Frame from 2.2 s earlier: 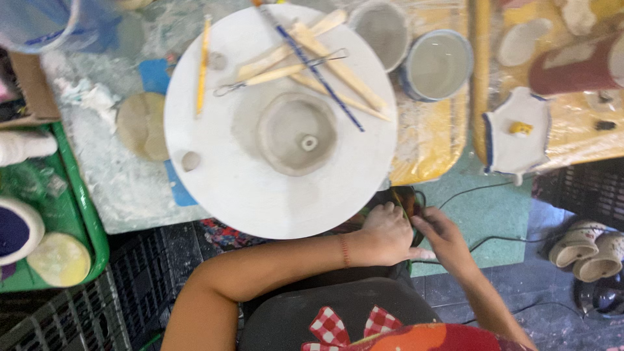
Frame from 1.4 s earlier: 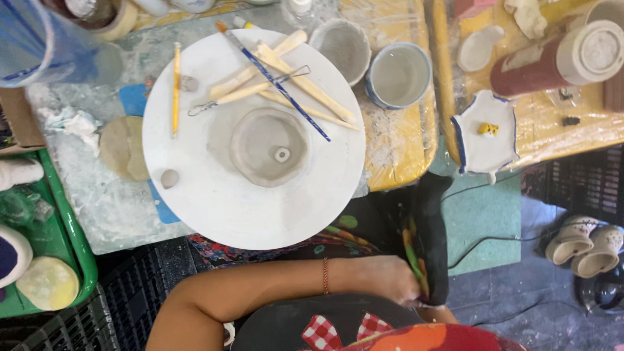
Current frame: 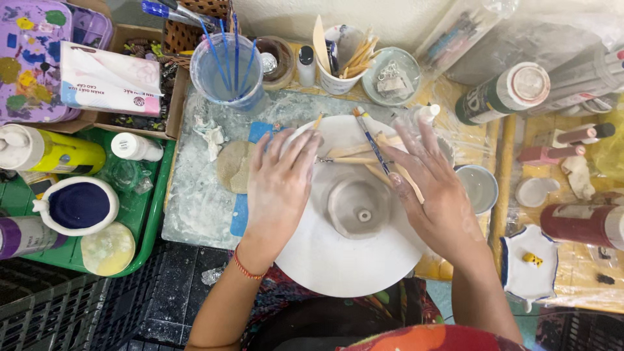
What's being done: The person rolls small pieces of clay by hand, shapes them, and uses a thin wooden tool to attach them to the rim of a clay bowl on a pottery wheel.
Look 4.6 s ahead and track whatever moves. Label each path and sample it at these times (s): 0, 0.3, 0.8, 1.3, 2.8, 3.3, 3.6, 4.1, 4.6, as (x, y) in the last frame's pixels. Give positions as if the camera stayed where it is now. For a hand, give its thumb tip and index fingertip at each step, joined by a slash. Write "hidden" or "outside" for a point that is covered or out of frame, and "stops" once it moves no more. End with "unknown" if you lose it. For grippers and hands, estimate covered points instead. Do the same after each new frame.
small grey clay piece: hidden hidden (315, 144) (382, 199) (391, 155) (387, 151) (404, 157) (407, 158) (412, 164)
left hand: (310, 166)/(315, 137) (317, 159)/(324, 129) (315, 154)/(319, 127) (385, 212)/(355, 169) (393, 161)/(400, 153) (382, 156)/(384, 139) (402, 161)/(408, 155) (407, 154)/(414, 157) (408, 168)/(421, 163)
right hand: (392, 178)/(384, 147) (368, 191)/(364, 173) (369, 188)/(368, 168) (385, 208)/(393, 188) (396, 162)/(405, 140) (390, 170)/(400, 138) (406, 167)/(412, 140) (401, 165)/(420, 145) (405, 174)/(421, 148)

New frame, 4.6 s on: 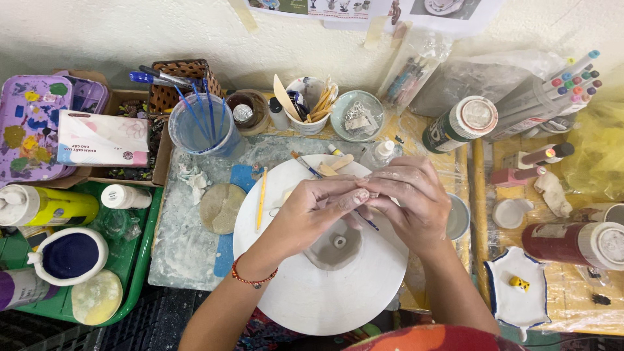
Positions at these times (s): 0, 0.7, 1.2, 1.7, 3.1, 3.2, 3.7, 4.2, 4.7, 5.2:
small grey clay piece: (369, 193) (361, 189) (376, 199) (378, 210) (367, 204) (368, 203) (363, 199) (365, 202) (361, 201) (369, 208)
left hand: (359, 198)/(375, 192) (356, 197)/(366, 188) (360, 201)/(380, 197) (368, 215)/(385, 216) (357, 210)/(374, 212) (359, 208)/(374, 211) (372, 212)/(360, 192) (367, 215)/(367, 196) (359, 213)/(361, 198) (349, 209)/(366, 215)
right hand: (360, 203)/(369, 179) (356, 201)/(365, 178) (367, 209)/(370, 192) (368, 226)/(369, 198) (369, 198)/(371, 193) (365, 198)/(366, 191) (353, 206)/(357, 172) (353, 209)/(362, 180) (348, 212)/(356, 185) (353, 212)/(357, 191)

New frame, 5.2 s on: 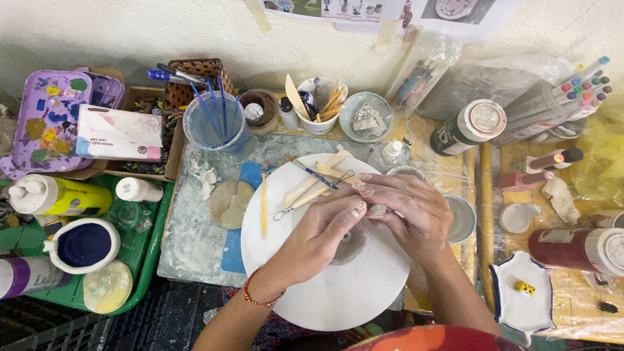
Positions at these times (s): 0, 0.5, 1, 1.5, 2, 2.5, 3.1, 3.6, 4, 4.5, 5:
small grey clay piece: (377, 210) (380, 211) (368, 197) (380, 208) (382, 215) (379, 211) (373, 217) (372, 218) (366, 216) (377, 228) (379, 212)
left hand: (358, 210)/(375, 217) (370, 219)/(380, 231) (369, 206)/(373, 195) (373, 221)/(384, 205) (369, 229)/(374, 223) (375, 227)/(386, 224) (362, 226)/(374, 228) (370, 228)/(368, 213) (365, 226)/(368, 210) (365, 233)/(380, 238) (367, 222)/(381, 214)
right hand: (361, 213)/(366, 192) (373, 199)/(377, 192) (355, 211)/(368, 179) (374, 219)/(367, 182) (376, 215)/(370, 200) (371, 221)/(367, 190) (381, 215)/(368, 205) (379, 237)/(361, 195) (377, 233)/(357, 195) (368, 243)/(367, 214) (365, 220)/(374, 193)

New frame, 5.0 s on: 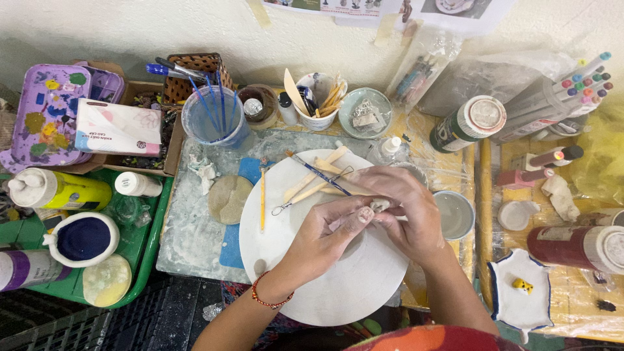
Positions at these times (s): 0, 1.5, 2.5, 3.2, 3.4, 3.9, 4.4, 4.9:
small grey clay piece: (379, 205) (420, 191) (394, 189) (389, 197) (391, 195) (397, 193) (394, 194) (382, 196)
left hand: (367, 215)/(381, 207) (366, 209)/(381, 186) (378, 216)/(384, 169) (376, 204)/(386, 183) (378, 211)/(391, 182) (380, 217)/(380, 168) (370, 212)/(371, 173) (368, 222)/(367, 185)
right hand: (364, 213)/(373, 186) (430, 189)/(424, 203) (413, 188)/(390, 200) (397, 211)/(365, 191) (384, 207)/(370, 186) (408, 193)/(387, 208) (396, 195)/(375, 193) (386, 210)/(361, 201)

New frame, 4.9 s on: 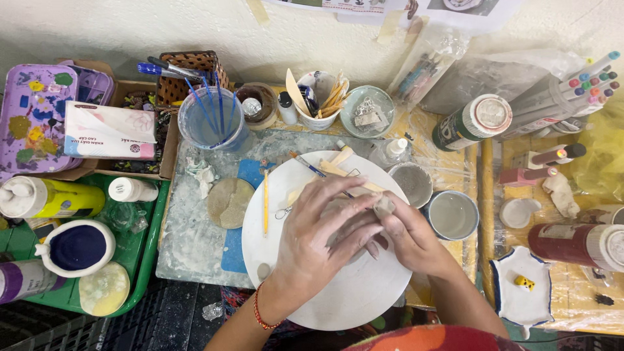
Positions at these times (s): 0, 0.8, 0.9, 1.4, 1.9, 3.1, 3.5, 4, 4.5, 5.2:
small grey clay piece: (384, 205) (396, 225) (394, 227) (394, 231) (389, 233) (384, 238) (372, 223) (371, 219) (385, 204) (370, 224)
left hand: (372, 232)/(371, 195) (387, 242)/(396, 202) (389, 238)/(395, 202) (383, 239)/(388, 222) (382, 241)/(387, 219) (374, 242)/(381, 220) (362, 233)/(370, 207) (361, 227)/(360, 213) (349, 221)/(356, 205) (354, 228)/(360, 219)
right hand: (388, 217)/(362, 208) (409, 225)/(379, 216) (409, 227)/(378, 209) (405, 252)/(372, 224) (408, 237)/(371, 219) (391, 239)/(369, 226) (379, 223)/(372, 222) (377, 218)/(372, 224) (385, 208)/(373, 203) (361, 230)/(372, 211)

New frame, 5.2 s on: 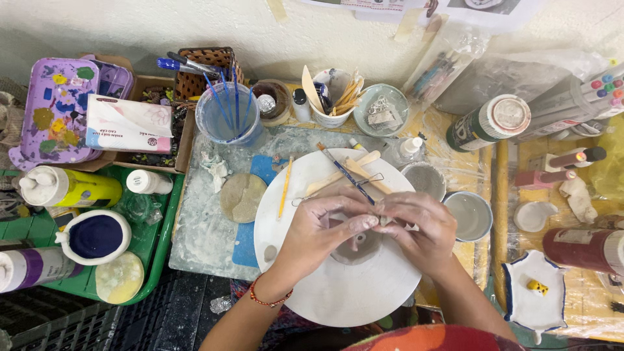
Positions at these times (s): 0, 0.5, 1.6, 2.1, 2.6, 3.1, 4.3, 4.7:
small grey clay piece: (383, 220) (389, 218) (431, 191) (427, 205) hidden hidden (383, 158) (368, 156)
left hand: (367, 223)/(373, 216) (371, 229)/(375, 222) (306, 235)/(306, 190) (296, 223)/(297, 182) (313, 231)/(307, 196) (316, 241)/(318, 213) (368, 182)/(383, 142) (359, 173)/(368, 149)
right hand: (373, 227)/(385, 208) (394, 220)/(402, 212) (440, 190)/(417, 196) (441, 206)/(412, 197) (478, 215)/(485, 201) (471, 215)/(474, 212) (392, 170)/(393, 159) (370, 178)/(380, 155)

